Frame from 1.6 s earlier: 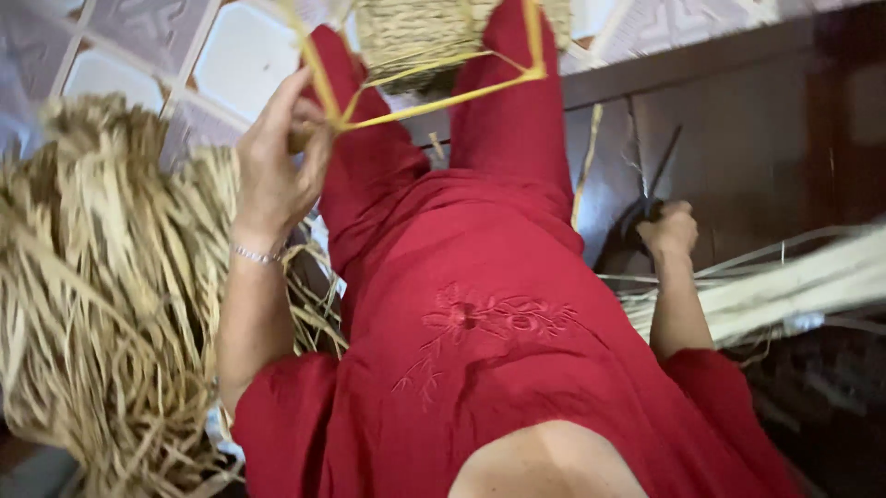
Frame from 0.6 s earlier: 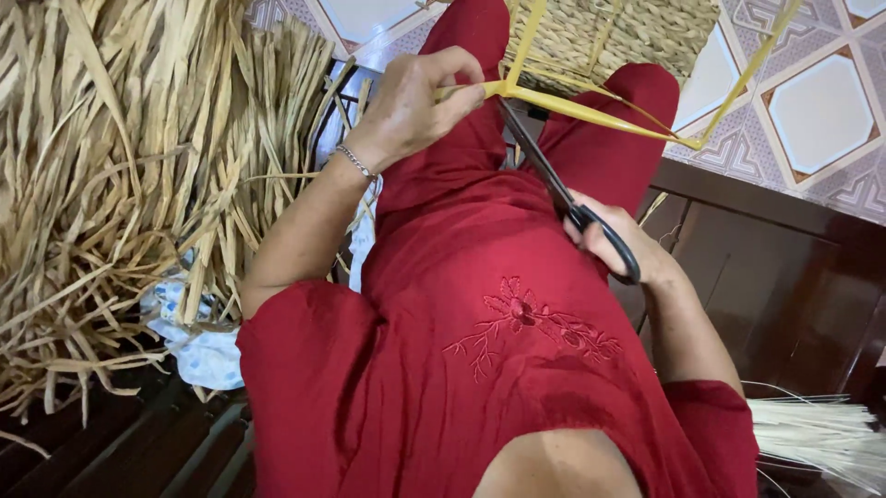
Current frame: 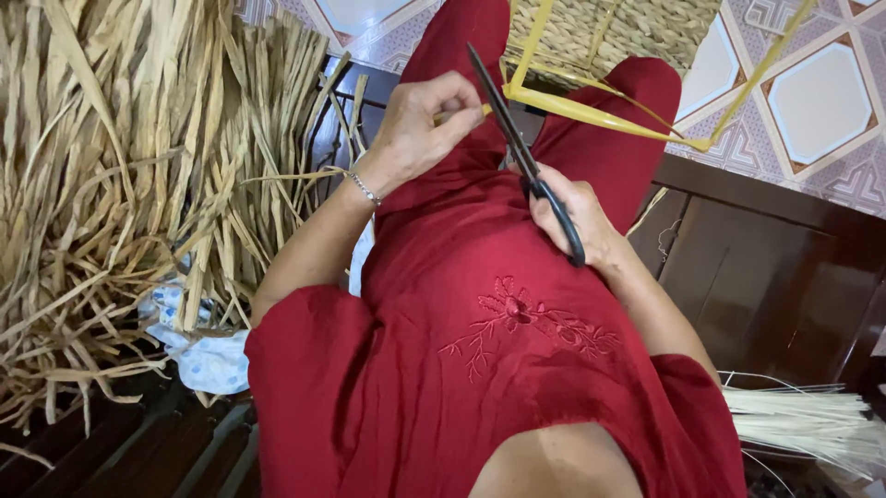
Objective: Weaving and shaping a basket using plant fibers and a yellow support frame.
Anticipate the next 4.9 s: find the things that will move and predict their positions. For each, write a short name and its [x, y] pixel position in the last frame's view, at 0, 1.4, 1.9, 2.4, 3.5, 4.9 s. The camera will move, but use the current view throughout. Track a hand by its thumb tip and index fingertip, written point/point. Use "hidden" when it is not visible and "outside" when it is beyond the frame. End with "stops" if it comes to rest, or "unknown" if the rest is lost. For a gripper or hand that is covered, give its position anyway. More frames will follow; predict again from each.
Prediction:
yellow wire basket frame: [644, 55] outside outside outside outside outside
black scissors: [530, 173] [764, 278] stops
roll of yellow tape: hidden [486, 176] [426, 40] outside outside [595, 35]
left hand: [477, 110]/[469, 110] [495, 143]/[486, 145] outside outside outside outside
right hand: [538, 201]/[524, 165] outside outside outside [573, 50]/[599, 53] outside

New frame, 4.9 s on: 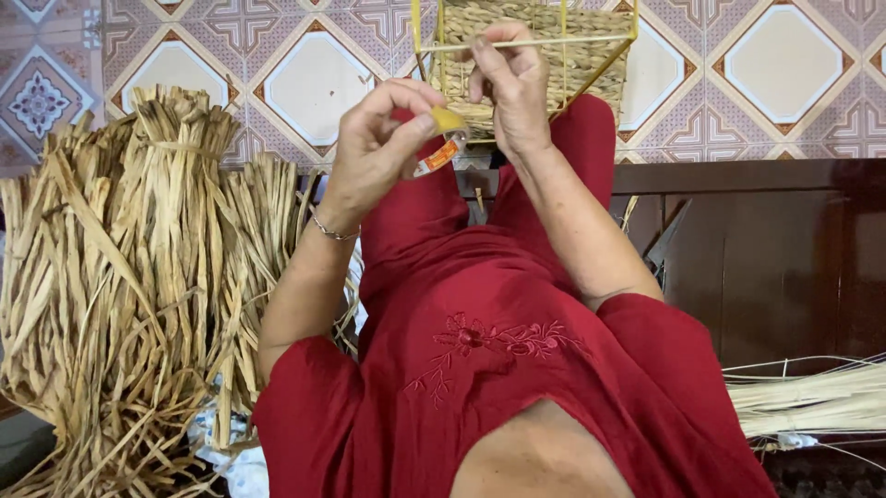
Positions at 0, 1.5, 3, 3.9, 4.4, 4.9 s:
yellow wire basket frame: [526, 48] [525, 35] [530, 51] [523, 52] [500, 60] [481, 43]
roll of yellow tape: [432, 142] [578, 96] hidden hidden hidden hidden
left hand: [424, 120]/[425, 117] [572, 114]/[588, 69] [422, 68]/[421, 57] [435, 90]/[440, 75] [436, 91]/[432, 86] [398, 58]/[409, 59]
right hand: [479, 43]/[481, 40] [653, 56]/[657, 60] [629, 59]/[618, 55] [604, 60]/[610, 50] [590, 78]/[617, 77] [704, 214]/[710, 210]

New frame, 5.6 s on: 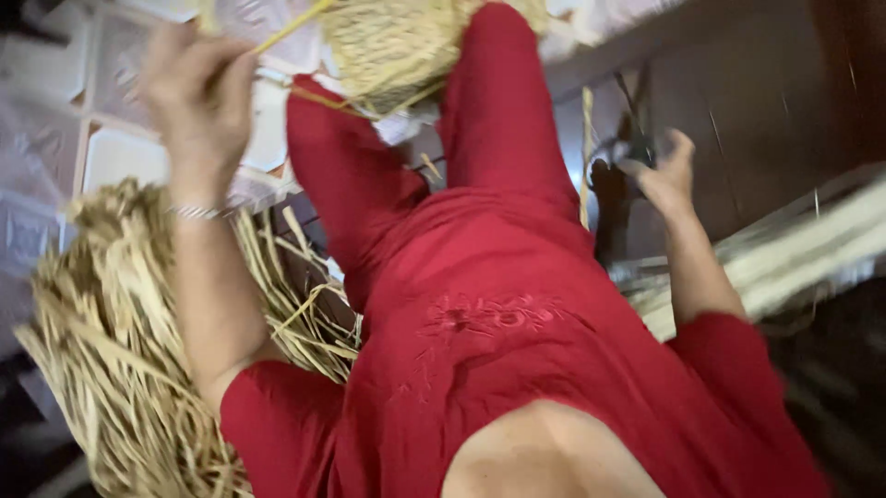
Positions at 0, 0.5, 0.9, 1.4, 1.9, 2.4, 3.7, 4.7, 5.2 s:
yellow wire basket frame: [318, 28] [380, 4] [363, 6] [374, 10] [374, 10] [374, 10] [370, 34] [356, 18] [335, 30]
black scissors: [638, 141] [500, 163] [391, 176] [353, 158] [537, 93] [661, 138] [652, 169] stops
roll of yellow tape: hidden hidden hidden hidden hidden [272, 133] [293, 213] [321, 166] [331, 153]
left hand: [248, 57]/[239, 54] [255, 74]/[244, 75] [237, 100]/[238, 95] [252, 108]/[247, 103] [285, 140]/[277, 140] [288, 92]/[281, 90] [316, 151]/[326, 135] [344, 142]/[314, 124] [329, 144]/[298, 121]
right hand: [624, 164]/[670, 130] [524, 191]/[491, 145] [409, 205]/[387, 163] [364, 195]/[350, 156] [539, 116]/[526, 87] [645, 167]/[683, 136] [325, 155]/[295, 149] [362, 136]/[338, 155] [352, 184]/[360, 176]

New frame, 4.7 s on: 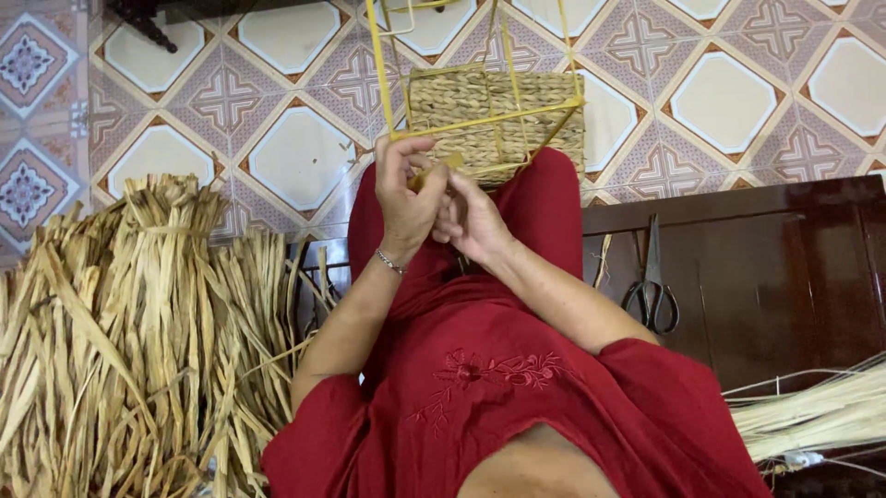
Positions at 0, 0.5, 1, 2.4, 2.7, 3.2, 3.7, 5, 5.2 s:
yellow wire basket frame: [478, 83] [457, 86] [473, 83] [443, 80] [482, 75] [479, 68] [486, 77] [478, 90] [475, 92]
roll of yellow tape: [436, 172] [444, 165] [465, 177] [704, 287] stops
woven rectangular basket: [496, 122] [496, 122] [496, 122] [496, 122] [496, 122] [494, 125] [456, 109] [457, 95] [457, 95]
left hand: [440, 165]/[427, 143] [427, 163]/[411, 138] [434, 159]/[416, 115] [278, 14]/[286, 41] [311, 35]/[330, 57] [286, 60]/[299, 88] [315, 84]/[326, 99] [363, 116]/[361, 127] [353, 108]/[355, 114]
right hand: [454, 166]/[422, 177] [426, 203]/[434, 199] [494, 175]/[490, 156] [638, 207]/[638, 204] [635, 145]/[635, 138] [569, 165]/[567, 157] [557, 152]/[555, 146] [589, 112]/[608, 90] [597, 98]/[609, 80]

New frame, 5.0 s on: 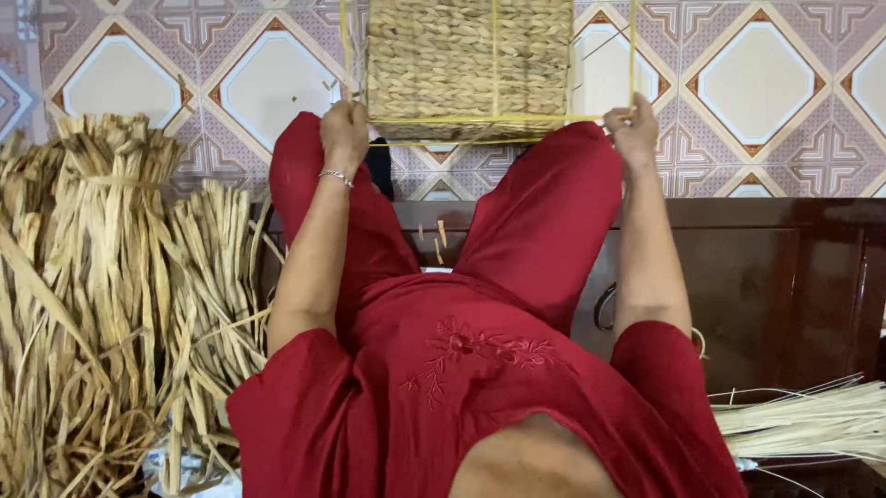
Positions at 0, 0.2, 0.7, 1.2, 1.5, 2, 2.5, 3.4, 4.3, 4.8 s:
yellow wire basket frame: [491, 76] [490, 81] [485, 96] [489, 103] [492, 98] [491, 100] [497, 91] [497, 38] [523, 23] [525, 16]
left hand: [359, 103]/[356, 114] [349, 96]/[350, 101] [342, 133]/[343, 143] [351, 133]/[348, 124] [340, 114]/[338, 102] [340, 113]/[337, 101] [328, 107]/[314, 87] [210, 368]/[215, 325] [258, 208]/[261, 204] [307, 210]/[306, 211]
right hand: [610, 117]/[635, 92] [623, 106]/[639, 86] [629, 93]/[641, 65] [627, 91]/[638, 71] [633, 89]/[644, 67] [629, 80]/[643, 59] [626, 67]/[641, 48] [626, 26]/[629, 25] [629, 34]/[643, 12] [639, 29]/[644, 11]

